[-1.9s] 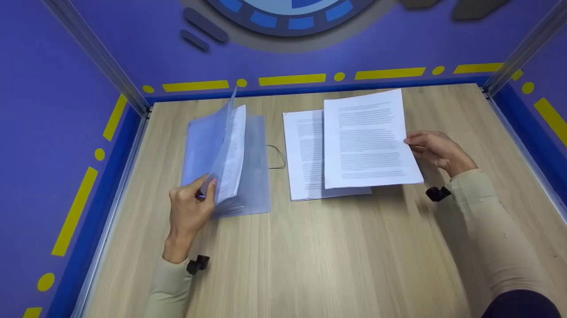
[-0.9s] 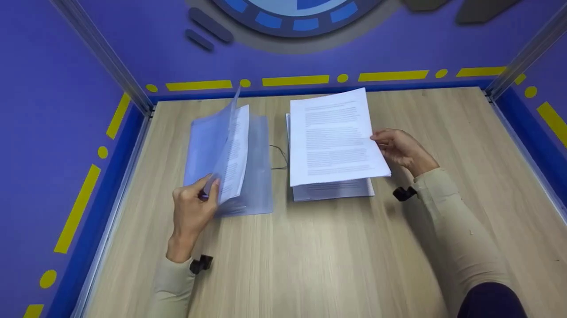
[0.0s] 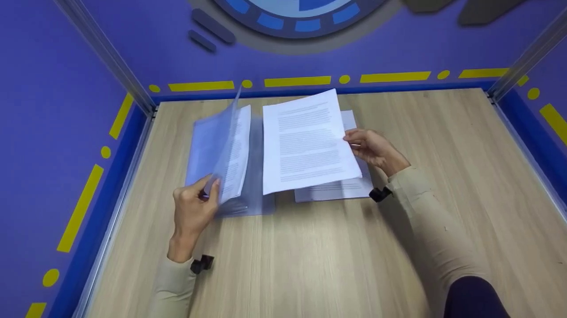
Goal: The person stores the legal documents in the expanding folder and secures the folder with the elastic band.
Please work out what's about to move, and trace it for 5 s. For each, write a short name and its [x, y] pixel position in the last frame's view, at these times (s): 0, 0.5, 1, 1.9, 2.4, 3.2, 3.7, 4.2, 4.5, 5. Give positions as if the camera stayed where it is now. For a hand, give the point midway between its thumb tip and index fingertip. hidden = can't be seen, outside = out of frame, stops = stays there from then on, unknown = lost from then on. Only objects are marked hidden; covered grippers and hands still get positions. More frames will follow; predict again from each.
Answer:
white printed document: [307, 142] [295, 144] [282, 146] [272, 149] [265, 149] [258, 151] [255, 152] [253, 152] [250, 153] [247, 155]
right hand: [346, 141] [336, 142] [324, 142] [309, 142] [299, 143] [283, 147] [275, 149] [271, 150] [268, 150] [262, 152]

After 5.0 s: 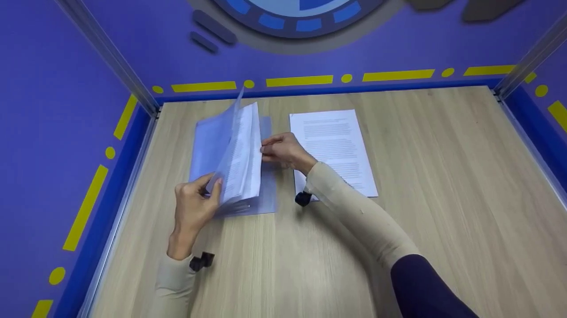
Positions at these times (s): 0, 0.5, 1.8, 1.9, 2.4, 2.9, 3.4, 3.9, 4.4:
right hand: [264, 151] [258, 153] [275, 149] [278, 148] [297, 147] [320, 146] [341, 146] [358, 148] [363, 153]

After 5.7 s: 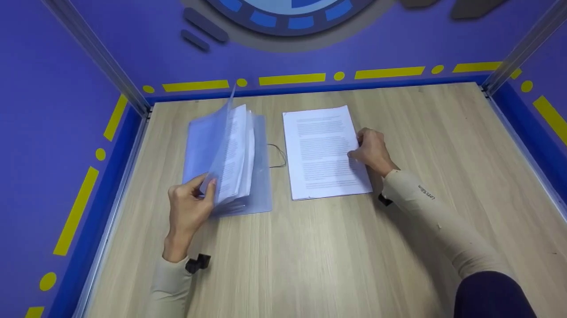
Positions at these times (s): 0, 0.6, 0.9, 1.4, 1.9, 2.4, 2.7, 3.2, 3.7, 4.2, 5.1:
white printed document: [324, 152] [325, 151] [324, 151] [323, 151] [324, 149] [325, 146] [326, 145] [319, 144] [306, 144] [299, 145] [293, 144]
right hand: [357, 150] [356, 151] [358, 149] [358, 149] [359, 149] [362, 149] [363, 148] [356, 147] [344, 147] [338, 147] [333, 147]

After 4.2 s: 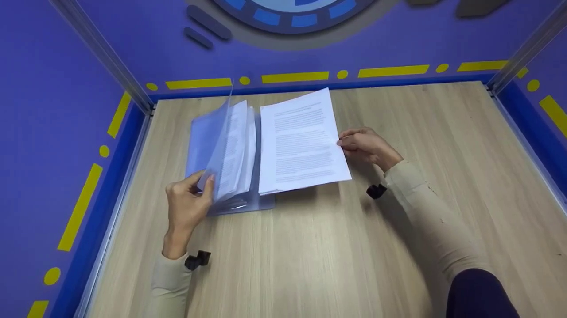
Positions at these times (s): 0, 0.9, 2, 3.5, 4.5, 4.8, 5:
white printed document: [300, 143] [294, 142] [280, 145] [271, 150] [262, 151] stops
right hand: [340, 145] [335, 146] [316, 147] [296, 148] [281, 150] [277, 151] [275, 152]

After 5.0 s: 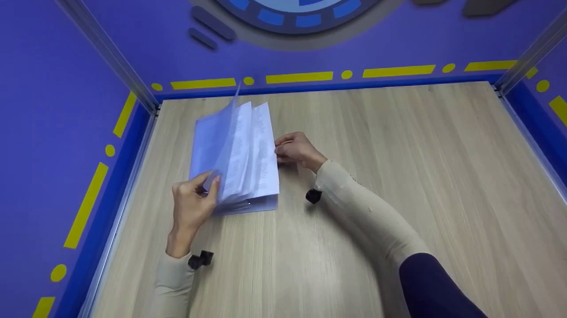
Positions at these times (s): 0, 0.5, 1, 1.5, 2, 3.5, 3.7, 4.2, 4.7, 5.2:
left hand: [224, 179] [224, 179] [223, 179] [224, 179] [224, 179] [259, 191] stops
right hand: [278, 153] [272, 154] [268, 156] [264, 157] [265, 157] [294, 139] [295, 142] [297, 149] [296, 154] [295, 159]

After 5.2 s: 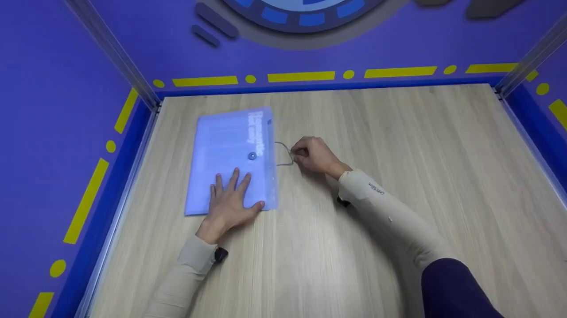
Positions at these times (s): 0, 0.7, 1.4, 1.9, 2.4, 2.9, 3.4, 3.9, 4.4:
right hand: [296, 157] [288, 160] [278, 156] [270, 155] [262, 157] [260, 157] [257, 159] stops

